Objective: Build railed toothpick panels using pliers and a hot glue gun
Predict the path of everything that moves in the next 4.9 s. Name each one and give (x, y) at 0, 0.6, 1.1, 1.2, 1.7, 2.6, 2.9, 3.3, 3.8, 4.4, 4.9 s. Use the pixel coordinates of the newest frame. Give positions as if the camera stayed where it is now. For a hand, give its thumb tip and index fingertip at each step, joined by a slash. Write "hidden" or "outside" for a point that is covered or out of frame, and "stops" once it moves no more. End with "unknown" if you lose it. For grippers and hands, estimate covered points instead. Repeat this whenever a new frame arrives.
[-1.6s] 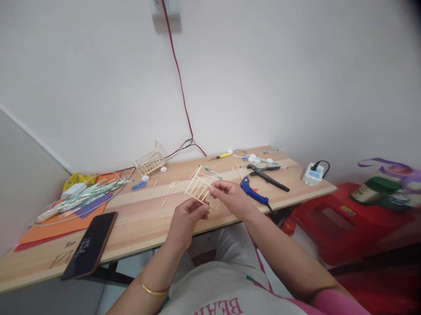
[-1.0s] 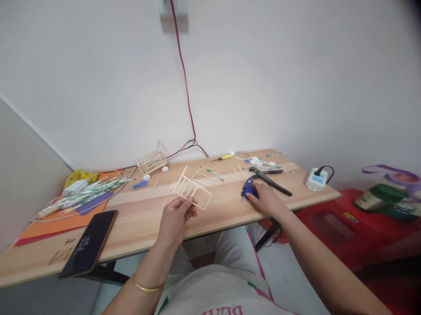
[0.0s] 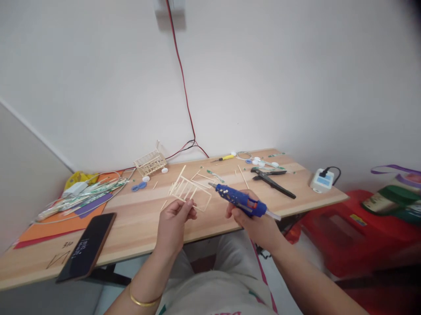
ladder-like wooden railed panel: (192, 192) (190, 194) (190, 194) (190, 194) (190, 195) (185, 188) (186, 189) (186, 189) (188, 190) (180, 188) (172, 189)
blue hot glue gun: (238, 199) (227, 202) (228, 203) (228, 203) (228, 204) (227, 210) (218, 211) (217, 212) (216, 212) (240, 198) (251, 195)
left hand: (193, 200)/(194, 207) (193, 202)/(194, 210) (193, 203)/(193, 214) (194, 204)/(193, 214) (193, 206)/(193, 214) (190, 202)/(188, 205) (191, 203)/(189, 199) (190, 204)/(188, 195) (189, 205)/(190, 200) (184, 200)/(181, 204) (178, 200)/(173, 196)
right hand: (232, 207)/(232, 205) (220, 211)/(226, 214) (220, 211)/(229, 215) (220, 211)/(229, 215) (219, 211)/(229, 215) (219, 219)/(230, 221) (212, 221)/(224, 222) (210, 221)/(224, 223) (210, 222)/(225, 223) (227, 206)/(238, 206) (254, 209)/(251, 201)

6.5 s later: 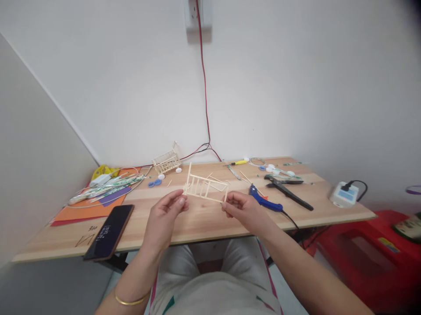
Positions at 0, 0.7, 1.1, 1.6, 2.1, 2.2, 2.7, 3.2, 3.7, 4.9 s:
ladder-like wooden railed panel: (206, 189) (206, 206) (216, 214) (214, 214) (186, 182) (188, 182) (194, 185) (201, 191) (206, 195) (205, 206)
left hand: (184, 199)/(182, 192) (189, 196)/(190, 200) (200, 202)/(201, 208) (199, 205)/(202, 208) (175, 187)/(174, 190) (177, 187)/(175, 190) (183, 190)/(180, 193) (189, 194)/(186, 199) (191, 196)/(191, 197) (191, 202)/(190, 208)
right hand: (221, 205)/(227, 210) (226, 209)/(220, 210) (207, 213)/(205, 209) (202, 219)/(203, 215) (229, 225)/(236, 234) (229, 233)/(239, 243) (223, 231)/(231, 237) (221, 205)/(222, 204) (225, 198)/(223, 202) (223, 207)/(221, 211)

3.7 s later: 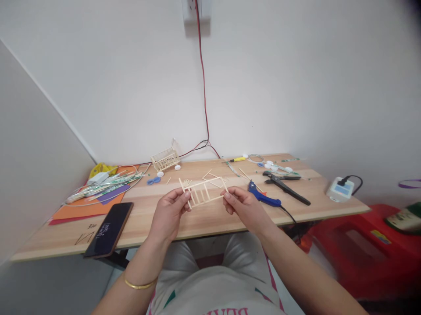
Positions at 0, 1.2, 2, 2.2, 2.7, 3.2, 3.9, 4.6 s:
ladder-like wooden railed panel: (206, 192) (205, 202) (205, 204) (206, 204) (201, 203) (206, 204) (204, 199) (204, 199)
left hand: (192, 193)/(191, 194) (191, 198)/(190, 205) (189, 208)/(193, 202) (189, 208)/(193, 202) (187, 199)/(183, 189) (193, 196)/(193, 191) (192, 194)/(196, 189) (176, 188)/(180, 183)
right hand: (225, 194)/(223, 198) (222, 203)/(221, 207) (229, 207)/(223, 207) (230, 207)/(222, 208) (219, 212)/(221, 201) (220, 207)/(223, 201) (216, 201)/(218, 198) (217, 201)/(215, 198)

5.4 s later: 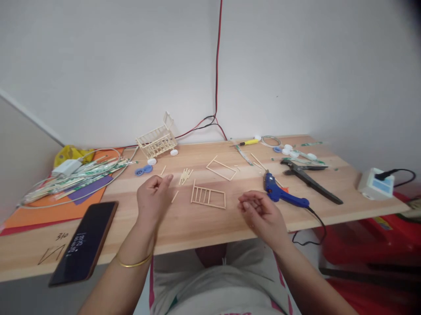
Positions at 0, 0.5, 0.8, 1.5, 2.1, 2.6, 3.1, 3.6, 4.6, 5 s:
black cutting pliers: (305, 174) (305, 174) (305, 174) (305, 174) (305, 174) (305, 174) (305, 174) (305, 174) (305, 170) (327, 159)
short wooden stick: hidden hidden hidden (186, 170) (221, 211) (219, 200) (214, 196) (214, 196) (252, 231) (254, 224)
left hand: (168, 176)/(167, 188) (178, 185)/(177, 187) (167, 180)/(170, 177) (186, 174)/(186, 178) (221, 217)/(225, 214) (216, 213)/(218, 214) (215, 215)/(219, 205) (217, 215)/(219, 205) (258, 234)/(255, 237) (260, 221)/(260, 226)
right hand: (245, 204)/(244, 198) (239, 253)/(240, 250) (241, 255)/(237, 251) (241, 242)/(240, 245) (222, 207)/(225, 205) (223, 207)/(217, 209) (218, 198)/(213, 200) (218, 199)/(213, 201) (316, 184)/(323, 181) (341, 176)/(341, 181)

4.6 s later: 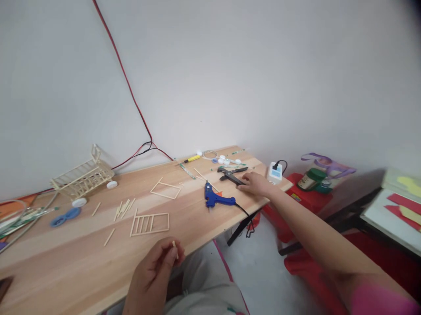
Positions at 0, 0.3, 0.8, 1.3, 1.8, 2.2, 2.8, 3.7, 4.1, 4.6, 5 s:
black cutting pliers: (233, 176) (239, 165) (210, 220) (207, 226) (187, 246) (185, 246) (183, 245) (188, 235) (186, 241) (186, 243) (190, 217)
short wooden stick: (176, 249) (175, 242) (197, 245) (153, 263) (153, 278) (151, 277) (150, 266) (148, 270) (151, 270) (150, 275) (147, 264)
left hand: (178, 250)/(181, 254) (178, 237)/(182, 241) (200, 249)/(202, 255) (160, 264)/(167, 260) (154, 283)/(162, 293) (145, 287)/(160, 291) (142, 284)/(152, 290) (143, 276)/(158, 283) (144, 278)/(160, 279) (143, 283)/(152, 294) (140, 274)/(153, 276)
right hand: (238, 186)/(242, 182) (245, 177)/(247, 180) (233, 276)/(212, 247) (200, 281)/(180, 264) (216, 270)/(190, 249) (210, 264)/(189, 243) (193, 272)/(194, 249) (199, 267)/(199, 241) (196, 269)/(200, 244) (195, 270)/(205, 248) (197, 253)/(206, 240)

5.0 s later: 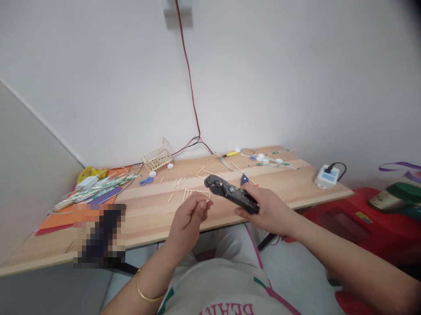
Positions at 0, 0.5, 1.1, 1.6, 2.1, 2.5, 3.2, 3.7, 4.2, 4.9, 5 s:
black cutting pliers: (230, 192) (221, 194) (214, 196) (214, 189) (216, 175) (202, 171) (201, 175) (202, 176) (202, 177) (244, 161) (253, 165)
short wooden stick: (207, 200) (198, 194) (198, 193) (198, 185) (196, 174) (189, 166) (189, 168) hidden hidden (186, 168) (186, 170)
left hand: (205, 203)/(210, 209) (198, 195)/(200, 196) (197, 195)/(200, 198) (196, 188)/(198, 197) (198, 175)/(198, 176) (192, 167)/(192, 167) (191, 171)/(190, 171) (192, 171)/(192, 173) (191, 171)/(191, 174) (187, 167)/(188, 166) (186, 167)/(187, 166)
right hand: (237, 211)/(245, 205) (230, 209)/(227, 192) (224, 208)/(227, 198) (221, 200)/(228, 193) (219, 187)/(226, 183) (208, 180)/(211, 174) (206, 181)/(212, 178) (207, 184)/(214, 181) (207, 184)/(214, 181) (243, 167)/(253, 168) (252, 171)/(265, 173)

